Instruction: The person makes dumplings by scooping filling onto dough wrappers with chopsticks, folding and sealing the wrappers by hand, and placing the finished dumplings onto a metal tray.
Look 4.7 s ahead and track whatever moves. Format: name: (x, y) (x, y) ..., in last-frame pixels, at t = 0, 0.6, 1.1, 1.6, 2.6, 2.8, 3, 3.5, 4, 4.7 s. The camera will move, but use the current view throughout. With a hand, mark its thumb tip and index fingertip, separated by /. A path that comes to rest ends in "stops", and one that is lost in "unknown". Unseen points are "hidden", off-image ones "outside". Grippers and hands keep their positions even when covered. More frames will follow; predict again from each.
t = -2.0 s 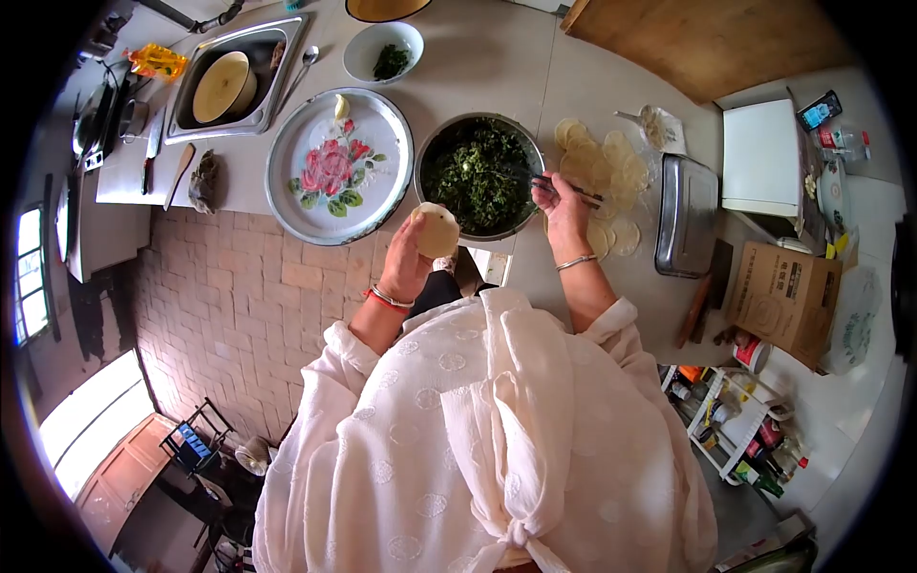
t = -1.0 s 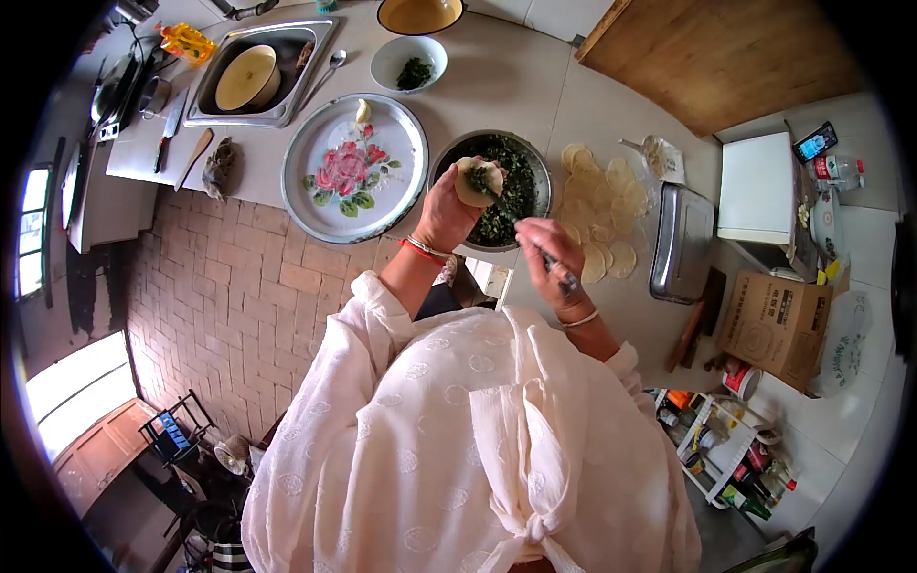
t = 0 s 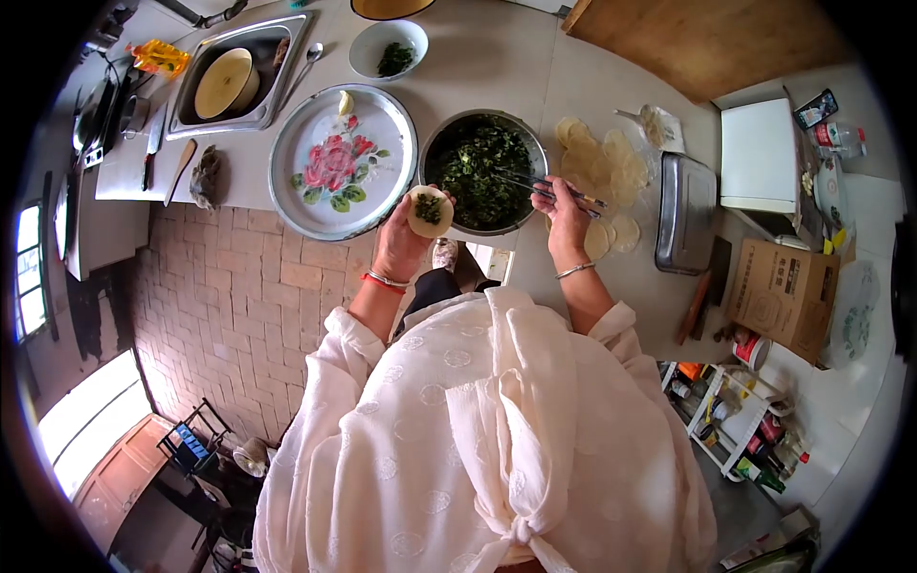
round dough wrapper (dumpling): (428, 211) (430, 210) (455, 184) (479, 164) (470, 165) (471, 167) (466, 167) (439, 178) (425, 203) (426, 208)
pair of dark chopsticks: (552, 191) (537, 182) (568, 190) (525, 238) (547, 240) (549, 238) (543, 244) (576, 222) (554, 205) (539, 198)
left hand: (405, 194)/(433, 189) (406, 194)/(434, 185) (427, 166)/(459, 159) (446, 140)/(488, 137) (438, 141)/(480, 135) (438, 144)/(480, 138) (434, 143)/(476, 138) (407, 161)/(444, 154) (395, 184)/(431, 178) (397, 189)/(432, 184)
right hand: (558, 179)/(548, 179) (549, 171)/(539, 171) (581, 181)/(568, 176) (521, 237)/(517, 226) (546, 229)/(539, 220) (543, 222)/(537, 213) (530, 234)/(527, 226) (584, 213)/(571, 207) (570, 197)/(559, 195) (553, 192)/(538, 189)

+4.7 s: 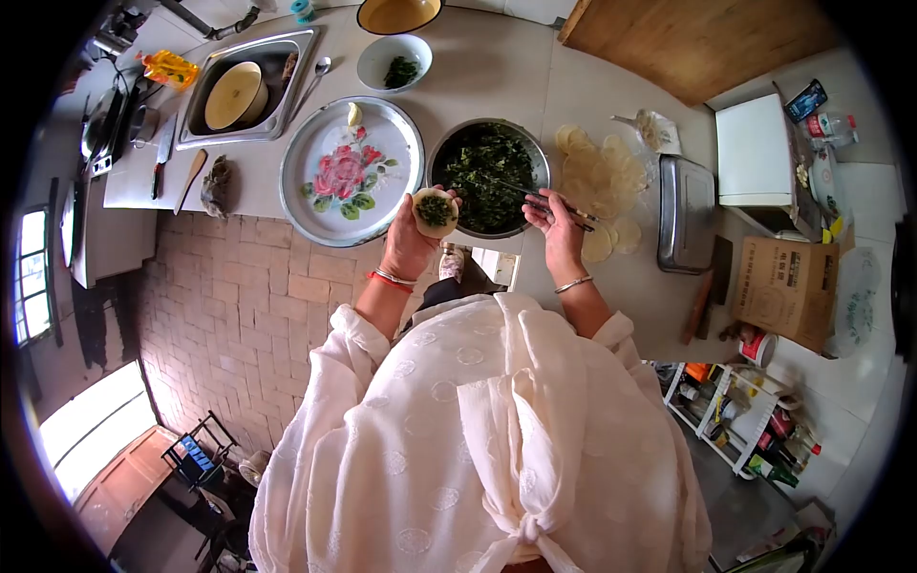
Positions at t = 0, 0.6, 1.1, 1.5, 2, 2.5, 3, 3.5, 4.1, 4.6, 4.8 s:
round dough wrapper (dumpling): (434, 212) (455, 198) (474, 184) (476, 181) (480, 179) (476, 181) (472, 184) stops
pair of dark chopsticks: (542, 201) (571, 203) (553, 213) (560, 209) (568, 204) (564, 208) (564, 205) (561, 207) (553, 213) (557, 218) (557, 228)
left hand: (406, 193)/(440, 189) (429, 177)/(463, 171) (446, 162)/(481, 157) (451, 158)/(484, 153) (453, 157)/(487, 152) (445, 159)/(485, 152) (440, 163)/(478, 155) (429, 165)/(469, 159) (428, 163)/(464, 156) (432, 161)/(467, 154) (436, 160)/(472, 154)
right hand: (555, 194)/(541, 192) (589, 198)/(575, 193) (571, 206)/(555, 199) (584, 203)/(567, 195) (586, 197)/(570, 193) (583, 200)/(566, 197) (581, 196)/(564, 193) (579, 195)/(561, 193) (568, 204)/(553, 198) (560, 210)/(549, 206) (549, 213)/(538, 209)

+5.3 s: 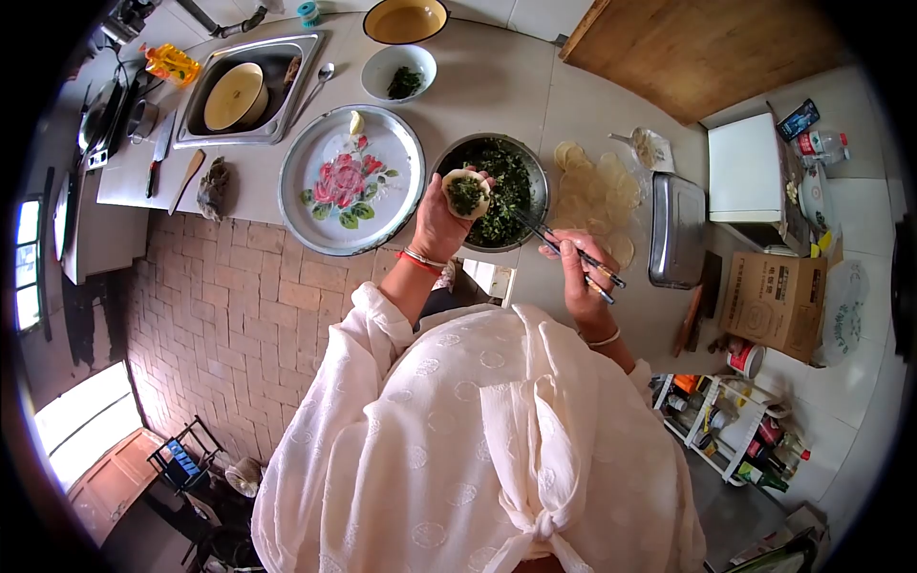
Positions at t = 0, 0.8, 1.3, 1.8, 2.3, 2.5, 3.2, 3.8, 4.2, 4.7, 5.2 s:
round dough wrapper (dumpling): (464, 193) (467, 194) (471, 200) (471, 207) (482, 210) (481, 210) (491, 201) (492, 197) (492, 197) (495, 198) (548, 212)
pair of dark chopsticks: (567, 254) (569, 249) (524, 250) (575, 224) (559, 225) (560, 225) (572, 223) (575, 227) (572, 226) (547, 222) (527, 220)
left hand: (437, 174)/(471, 167) (439, 172)/(474, 167) (441, 175)/(480, 169) (433, 183)/(479, 176) (442, 182)/(490, 178) (441, 184)/(489, 180) (448, 177)/(495, 174) (451, 169)/(498, 168) (455, 165)/(506, 166) (462, 170)/(506, 170) (519, 177)/(563, 181)
right hand: (567, 242)/(557, 237) (562, 233)/(553, 226) (519, 243)/(517, 232) (593, 224)/(583, 224) (597, 225)/(575, 229) (595, 225)/(574, 229) (605, 222)/(584, 224) (609, 227)/(588, 228) (610, 227)/(589, 227) (574, 225)/(562, 231) (551, 272)/(562, 267)

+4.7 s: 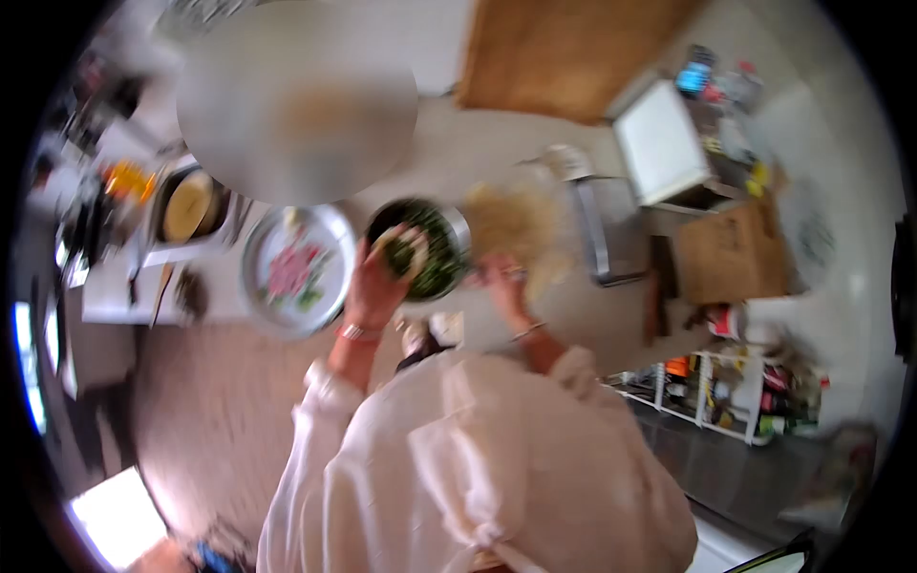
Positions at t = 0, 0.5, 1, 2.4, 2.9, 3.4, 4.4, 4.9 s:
round dough wrapper (dumpling): (401, 254) (441, 252) (485, 271) (477, 291) (460, 264) (413, 250) (426, 243) (434, 251)
left hand: (367, 238)/(404, 227) (404, 230)/(447, 221) (453, 242)/(502, 242) (471, 289)/(488, 280) (434, 251)/(465, 241) (390, 238)/(421, 234) (398, 236)/(423, 225) (407, 241)/(435, 231)
right hand: (490, 257)/(483, 266) (476, 304)/(487, 297) (494, 301)/(493, 293) (481, 280)/(493, 278) (499, 268)/(499, 268) (440, 214)/(440, 217) (450, 251)/(455, 227) (449, 255)/(447, 248)

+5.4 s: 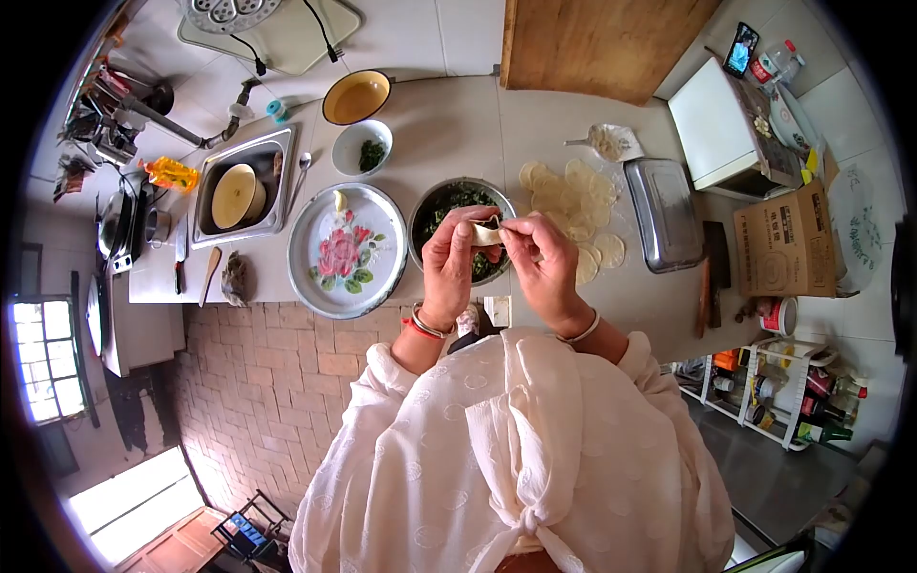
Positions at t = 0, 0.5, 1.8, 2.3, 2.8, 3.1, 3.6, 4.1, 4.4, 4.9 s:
round dough wrapper (dumpling): (486, 232) (498, 232) (504, 237) (511, 232) (541, 241) (528, 242) (508, 242) (488, 243) (483, 250) (494, 271)
left hand: (463, 223)/(489, 211) (478, 218)/(502, 206) (473, 240)/(511, 206) (501, 237)/(517, 213) (532, 240)/(554, 232) (560, 253)/(588, 245) (529, 255)/(553, 258) (453, 230)/(495, 205) (478, 257)/(491, 214) (515, 288)/(465, 213)
right hand: (503, 235)/(508, 229) (509, 233)/(512, 225) (526, 227)/(523, 230) (518, 236)/(522, 235) (557, 237)/(575, 227) (561, 255)/(551, 242) (543, 257)/(530, 251) (577, 203)/(559, 200) (515, 243)/(518, 239) (528, 270)/(526, 260)

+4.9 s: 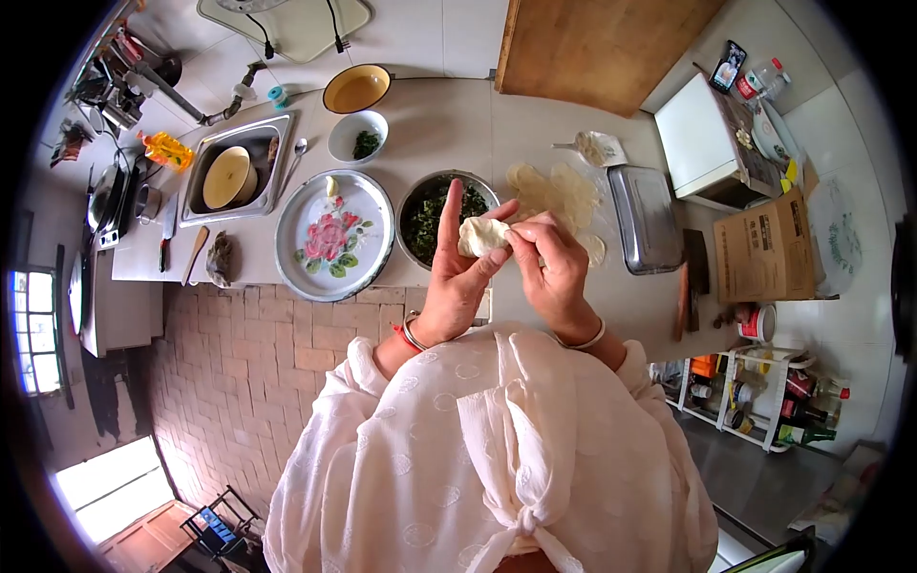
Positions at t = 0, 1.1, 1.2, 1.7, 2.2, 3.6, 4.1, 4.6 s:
round dough wrapper (dumpling): (483, 236) (510, 259) (512, 259) (507, 266) (516, 271) hidden (404, 256) (322, 233)
left hand: (502, 252)/(458, 184) (527, 277)/(512, 207) (530, 280)/(518, 210) (523, 280)/(510, 216) (524, 278)/(505, 214) (539, 286)/(524, 217) (418, 263)/(395, 224) (324, 237)/(324, 225)
right hand: (515, 237)/(513, 227) (523, 245)/(513, 236) (528, 243)/(517, 243) (516, 253)/(509, 238) (517, 259)/(513, 251) (515, 255)/(523, 256) (408, 249)/(413, 245) (324, 229)/(330, 225)

